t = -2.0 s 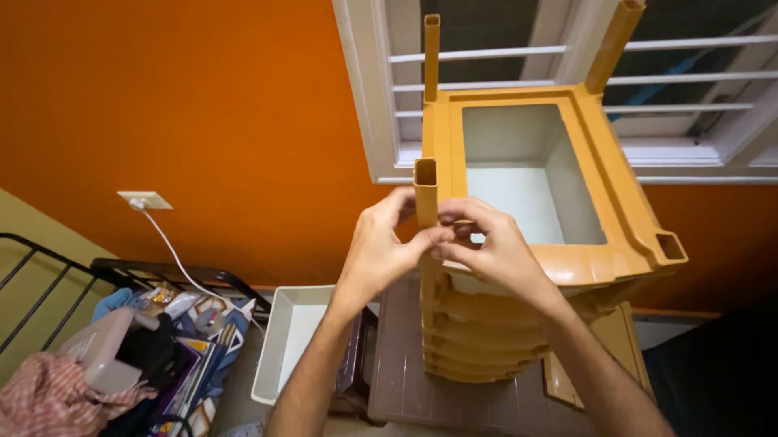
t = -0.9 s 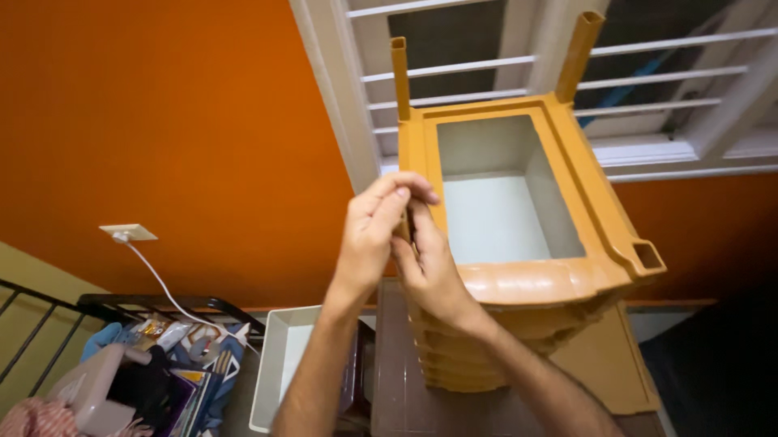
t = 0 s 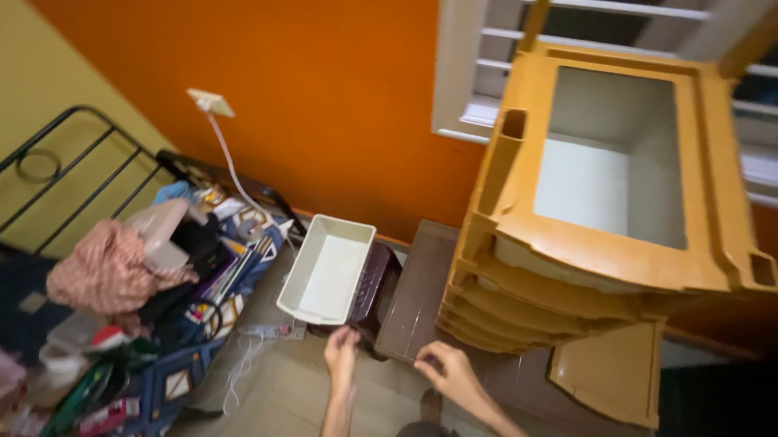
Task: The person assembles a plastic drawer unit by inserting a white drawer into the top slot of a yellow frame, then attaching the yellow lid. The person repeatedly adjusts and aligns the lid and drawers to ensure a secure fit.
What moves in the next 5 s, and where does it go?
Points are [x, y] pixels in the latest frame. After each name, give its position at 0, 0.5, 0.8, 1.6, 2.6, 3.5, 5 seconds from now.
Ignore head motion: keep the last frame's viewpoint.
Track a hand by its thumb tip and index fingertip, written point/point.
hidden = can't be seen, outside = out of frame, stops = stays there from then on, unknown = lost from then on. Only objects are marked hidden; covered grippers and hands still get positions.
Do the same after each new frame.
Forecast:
white plastic drawer: [328, 269] [328, 269] [328, 269] [322, 271] [364, 270] [735, 171] [673, 112]
left hand: [352, 333]/[349, 326] [338, 397]/[338, 391] [288, 350]/[298, 345] [277, 307]/[281, 308] [279, 408]/[279, 390] [590, 251]/[586, 264] [549, 140]/[545, 176]
right hand: [416, 363]/[418, 358] [366, 395]/[371, 390] [337, 341]/[345, 348] [339, 318]/[342, 320] [494, 395]/[495, 384] outside outside

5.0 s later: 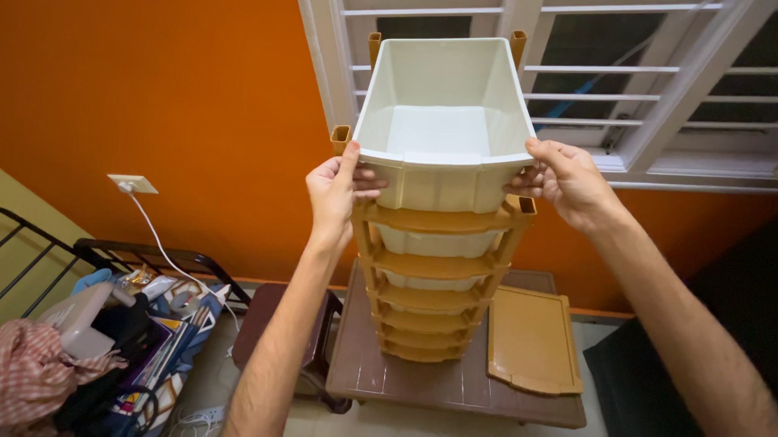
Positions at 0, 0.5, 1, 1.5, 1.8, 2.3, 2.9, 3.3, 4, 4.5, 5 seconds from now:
yellow plastic post: hidden hidden hidden hidden hidden hidden hidden outside [753, 124] [605, 147] [570, 159]
left hand: [351, 144]/[364, 170] [355, 141]/[358, 182] [381, 152]/[385, 191] [447, 189]/[437, 169] [503, 200]/[500, 177] [706, 201]/[711, 181] outside outside [717, 116]/[687, 69] [596, 157]/[596, 118] [532, 238]/[546, 183]
right hand: [534, 142]/[520, 154] [537, 136]/[518, 148] [533, 148]/[544, 153] [502, 189]/[526, 174] [541, 198]/[564, 184] [747, 195]/outside outside outside [773, 139]/outside [612, 157]/[616, 138] [569, 172]/[568, 151]

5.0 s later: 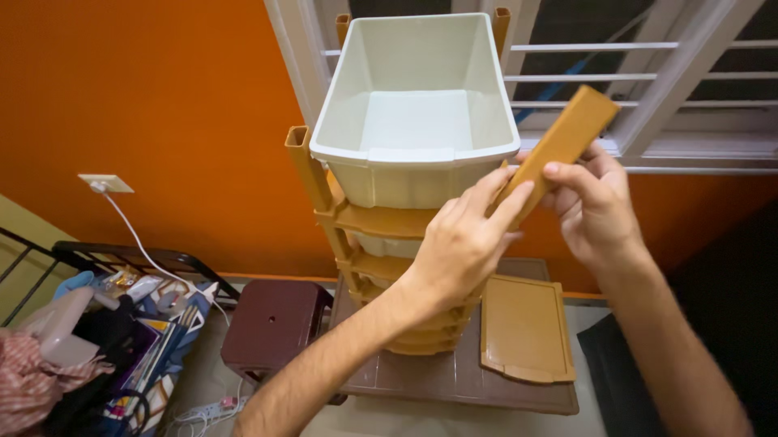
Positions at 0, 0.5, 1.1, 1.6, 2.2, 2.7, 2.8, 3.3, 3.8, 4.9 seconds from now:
yellow plastic post: [553, 152] [576, 170] [565, 174] [556, 157] [538, 156] [533, 160] [533, 161] [531, 164] [550, 165] [541, 151]
left hand: [515, 238]/[527, 180] [528, 227]/[525, 198] [524, 222]/[514, 194] [519, 229]/[513, 205] [510, 229]/[504, 213] [513, 229]/[507, 215] [514, 230]/[508, 215] [513, 227]/[509, 218] [514, 228]/[510, 215] [515, 237]/[503, 229]
right hand: [553, 165]/[552, 141] [585, 161]/[582, 136] [551, 203]/[549, 166] [540, 175]/[541, 149] [521, 190]/[527, 152] [522, 196]/[524, 166] [521, 199]/[523, 168] [519, 200]/[521, 170] [547, 157]/[578, 122] [560, 131]/[526, 151]

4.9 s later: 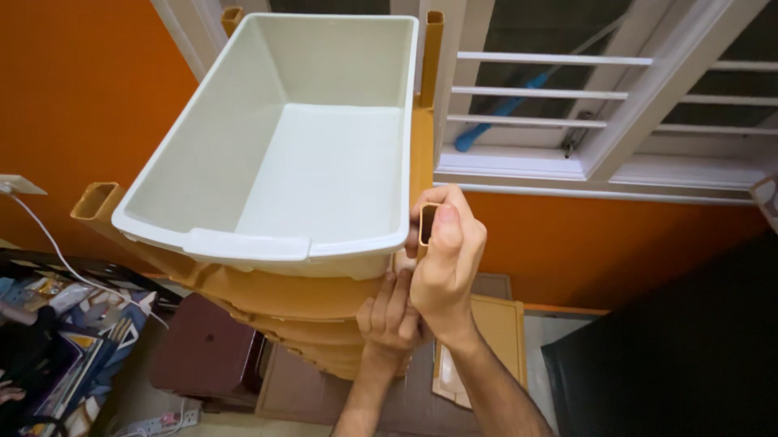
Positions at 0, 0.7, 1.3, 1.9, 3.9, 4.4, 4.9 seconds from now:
yellow plastic post: [427, 231] [418, 281] stops
left hand: [429, 302]/[412, 295] [156, 375]/[143, 374] [174, 185]/[162, 111] [143, 196]/[196, 111] [89, 141]/[146, 130] [239, 361]/[225, 339] outside
right hand: [452, 206]/[418, 221] [576, 197]/[504, 145] [281, 247]/[302, 93] [351, 187]/[395, 66] [564, 83]/[546, 76] [487, 412]/[481, 376] outside

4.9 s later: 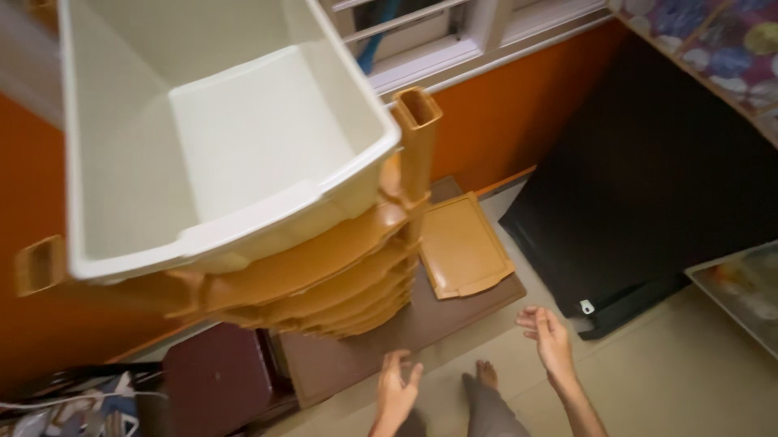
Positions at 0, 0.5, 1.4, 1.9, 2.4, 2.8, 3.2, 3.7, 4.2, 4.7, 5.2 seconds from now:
yellow plastic lid: [463, 246] [463, 246] [475, 251] [474, 254] [485, 262] [493, 240] [538, 176] [527, 46] outside outside outside
left hand: [418, 367]/[407, 353] [487, 317]/[472, 313] [472, 309]/[469, 323] [474, 303]/[452, 304] [469, 307]/[465, 309] [472, 298]/[456, 292] [506, 278]/[477, 238] [421, 329]/[452, 272] unknown
right hand: [542, 311]/[527, 312] [556, 279]/[550, 286] [529, 273]/[536, 270] [519, 284]/[521, 263] [531, 279]/[527, 272] [555, 262]/[552, 255] [624, 240]/[617, 227] [737, 138]/[713, 106] outside outside outside

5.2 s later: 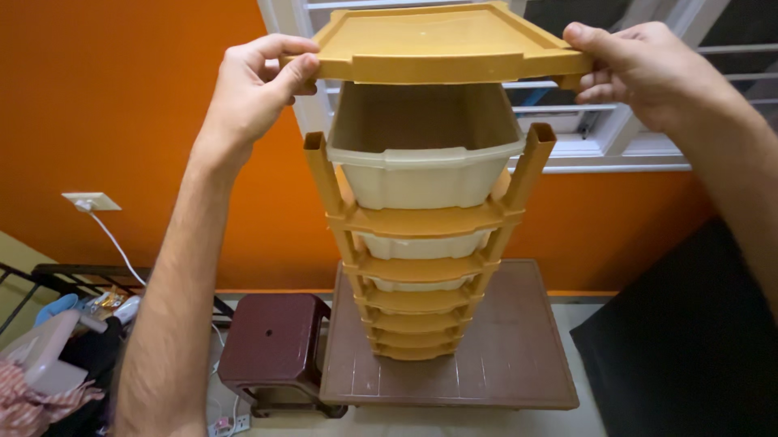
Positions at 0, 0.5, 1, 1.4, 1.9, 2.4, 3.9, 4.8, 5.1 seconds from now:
yellow plastic lid: [432, 42] [427, 55] [444, 49] [439, 61] [432, 71] [435, 76] stops
yellow plastic post: [325, 174] [325, 174] [325, 174] [325, 174] [325, 174] [325, 174] [325, 174] [352, 199] [374, 200]
left hand: [312, 61]/[316, 54] [317, 81]/[320, 64] [321, 66]/[325, 54] [321, 95]/[324, 80] [311, 130]/[317, 108] [306, 150]/[322, 113] [336, 169]/[315, 113] [349, 178]/[343, 127] [364, 184]/[370, 138]
right hand: [576, 33]/[568, 64] [561, 66]/[551, 83] [588, 38]/[574, 60] [580, 50]/[566, 72] [554, 137]/[558, 82] [555, 137]/[550, 100] [519, 167]/[546, 108] [537, 140]/[567, 104] [550, 141]/[575, 85]

